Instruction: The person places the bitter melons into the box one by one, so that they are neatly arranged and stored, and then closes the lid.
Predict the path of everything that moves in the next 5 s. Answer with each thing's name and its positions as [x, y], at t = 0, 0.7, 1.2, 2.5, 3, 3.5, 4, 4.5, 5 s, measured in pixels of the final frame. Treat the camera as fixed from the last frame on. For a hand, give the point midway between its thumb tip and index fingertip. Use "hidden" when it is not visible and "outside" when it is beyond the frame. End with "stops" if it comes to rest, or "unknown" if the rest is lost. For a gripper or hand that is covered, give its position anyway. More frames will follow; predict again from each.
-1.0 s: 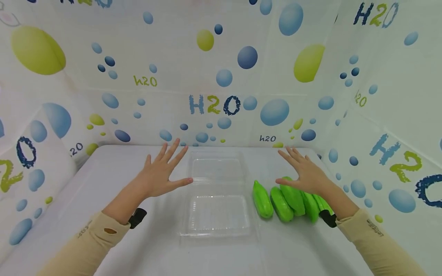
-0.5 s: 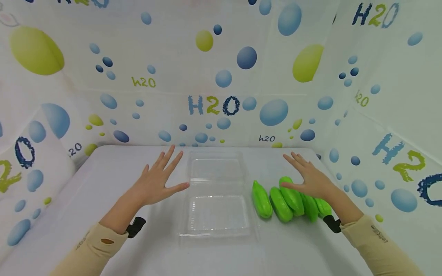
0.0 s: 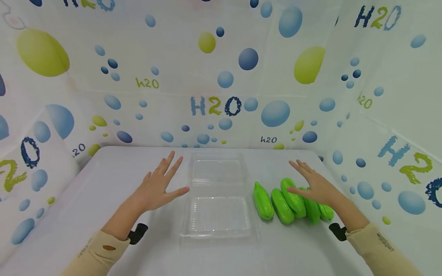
green bitter melon: [293, 197] [293, 197] [293, 197] [293, 197] [293, 197] [289, 193] [279, 190] [267, 191] [257, 191]
right hand: [283, 175] [284, 184] [282, 189] [282, 192] [282, 191] [280, 188] [270, 185] [258, 185] [247, 185]

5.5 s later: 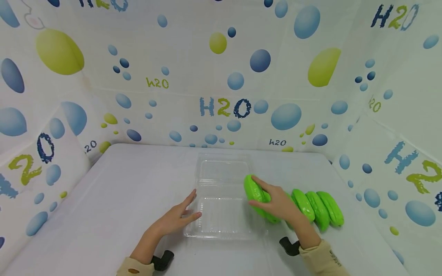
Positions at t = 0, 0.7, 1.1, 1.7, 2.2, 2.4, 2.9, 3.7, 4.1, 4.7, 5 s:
green bitter melon: [255, 195] [242, 204] [235, 204] [224, 208] [216, 211] [213, 212] [208, 214] stops
right hand: [245, 188] [231, 197] [224, 198] [213, 201] [204, 205] [200, 206] [195, 209] [194, 207] [196, 206] [201, 204] [205, 203]

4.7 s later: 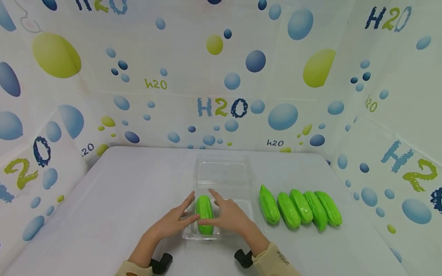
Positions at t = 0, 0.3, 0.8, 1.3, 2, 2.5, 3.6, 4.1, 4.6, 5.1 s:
right hand: [199, 204] [203, 203] [211, 201] [222, 195] [237, 191] [245, 189] [257, 191] [259, 197] [260, 200] [259, 202]

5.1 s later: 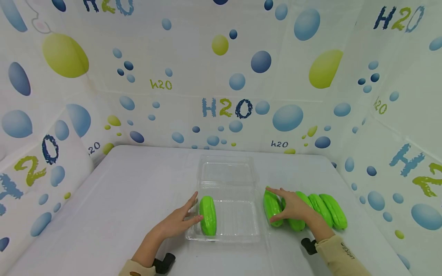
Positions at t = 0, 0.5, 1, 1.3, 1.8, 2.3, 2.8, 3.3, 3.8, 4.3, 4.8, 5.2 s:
green bitter melon: [208, 215] [208, 215] [208, 215] [208, 215] [208, 215] [208, 215] [209, 213] [211, 208] stops
green bitter melon with pointed tip: [273, 207] [273, 206] [273, 205] [274, 199] [275, 193] [268, 192] [261, 193] [252, 192] [245, 194] [238, 196] [231, 199] [228, 201]

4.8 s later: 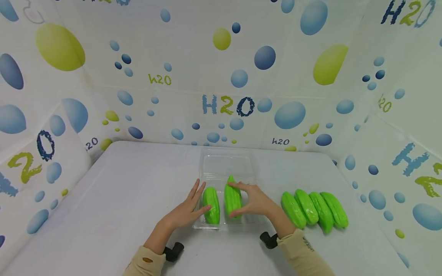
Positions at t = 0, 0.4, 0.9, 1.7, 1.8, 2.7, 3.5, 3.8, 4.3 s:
green bitter melon with pointed tip: [233, 198] [229, 200] [226, 203] stops
right hand: [223, 199] [219, 201] [216, 204] [214, 205] [214, 205] [223, 200] [237, 195] [244, 193] [256, 190]

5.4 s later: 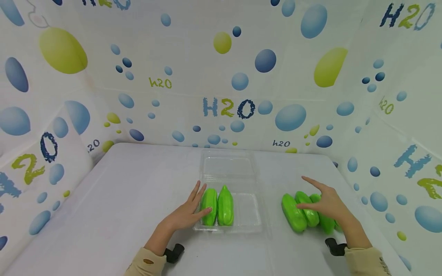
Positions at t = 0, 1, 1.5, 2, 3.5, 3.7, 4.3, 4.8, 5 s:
green bitter melon: [336, 212] [336, 212] [336, 212] [336, 212] [338, 206] [337, 203] [319, 197] [304, 194] [298, 192]
right hand: [294, 191] [321, 195] [325, 204] [326, 210] [332, 207] [331, 204] [313, 196] [297, 193] [291, 194]

